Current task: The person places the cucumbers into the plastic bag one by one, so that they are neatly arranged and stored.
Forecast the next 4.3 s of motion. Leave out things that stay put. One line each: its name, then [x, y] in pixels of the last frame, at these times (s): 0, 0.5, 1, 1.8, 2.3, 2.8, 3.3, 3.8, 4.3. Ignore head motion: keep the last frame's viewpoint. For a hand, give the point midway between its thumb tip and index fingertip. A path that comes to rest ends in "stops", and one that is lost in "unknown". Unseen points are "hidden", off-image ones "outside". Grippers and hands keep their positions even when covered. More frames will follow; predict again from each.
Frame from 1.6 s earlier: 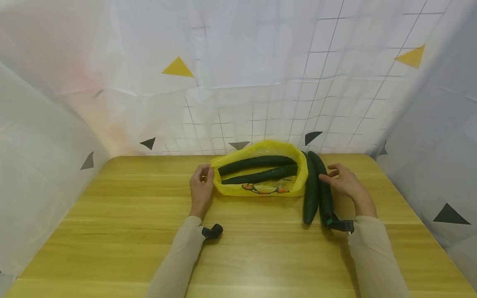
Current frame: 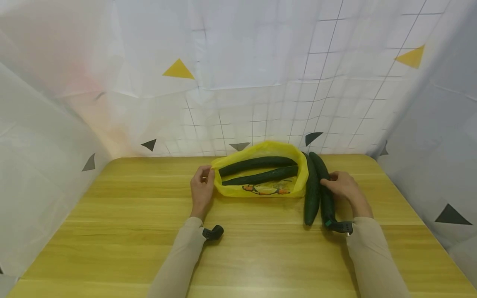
dark green cucumber: [325, 189] [328, 185] [330, 179] [335, 167] [343, 154] [348, 143] [354, 137] [358, 132] [345, 134]
right hand: [330, 178] [333, 174] [335, 169] [343, 154] [352, 145] [358, 138] [363, 133] [365, 132] [352, 134]

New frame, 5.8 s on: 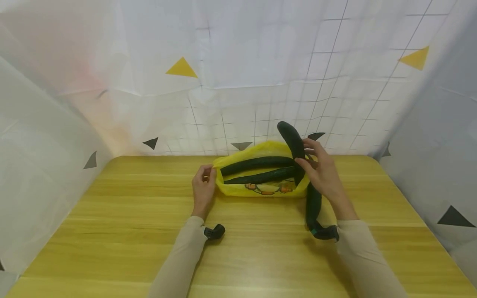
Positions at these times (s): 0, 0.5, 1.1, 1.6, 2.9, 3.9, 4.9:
dark green cucumber: [297, 149] [288, 150] [268, 157] [258, 164] [253, 176] [255, 182] [254, 185]
right hand: [303, 151] [296, 153] [281, 161] [271, 167] [265, 176] [265, 182] [265, 184]

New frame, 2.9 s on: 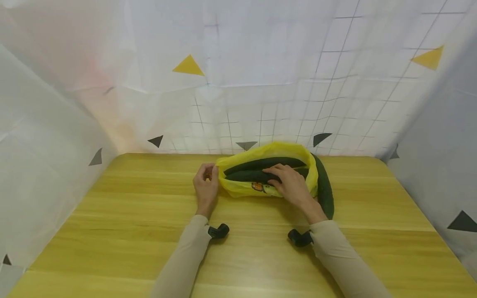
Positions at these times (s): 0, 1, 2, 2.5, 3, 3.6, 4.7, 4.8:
dark green cucumber: [259, 176] [260, 182] [259, 186] [259, 185] [259, 183] [259, 184] [262, 185] [264, 187]
right hand: [270, 176] [271, 182] [271, 184] [271, 183] [272, 184] [271, 186] [278, 181] [283, 178]

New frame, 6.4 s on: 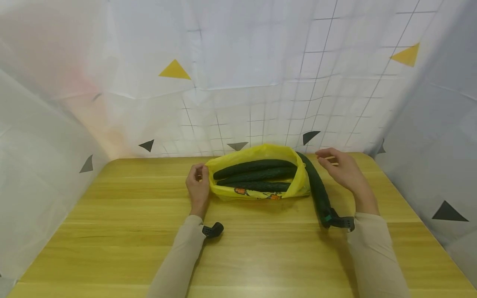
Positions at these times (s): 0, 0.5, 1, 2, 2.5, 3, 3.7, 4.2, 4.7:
dark green cucumber: [317, 186] [317, 186] [317, 186] [317, 186] [318, 186] [318, 184] [322, 177] [322, 171] [322, 164]
right hand: [323, 156] [325, 160] [320, 170] [319, 178] [319, 179] [322, 177] [325, 169] [327, 162] [327, 155]

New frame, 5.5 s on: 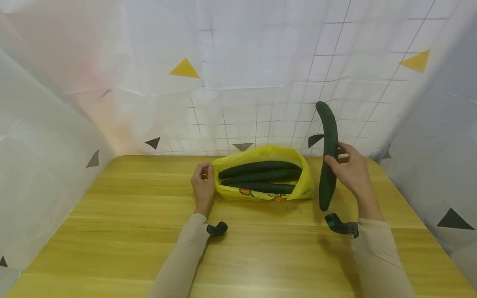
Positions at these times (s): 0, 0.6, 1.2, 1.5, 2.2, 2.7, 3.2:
dark green cucumber: [331, 154] [334, 143] [335, 136] [334, 133] [317, 136] [304, 143] [300, 144]
right hand: [337, 149] [340, 140] [339, 138] [336, 136] [318, 142] [310, 146] [306, 147]

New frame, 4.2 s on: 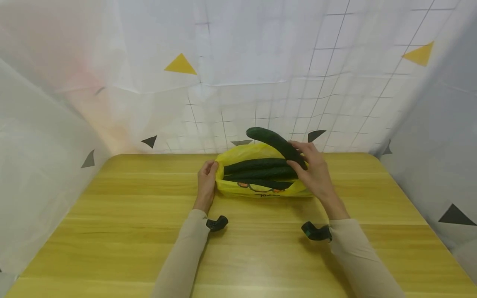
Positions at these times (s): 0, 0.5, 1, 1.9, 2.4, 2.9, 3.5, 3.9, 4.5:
dark green cucumber: [282, 145] [274, 148] [269, 153] [260, 162] [258, 169] [257, 172] stops
right hand: [294, 153] [291, 156] [288, 160] [281, 165] [277, 169] [275, 172] stops

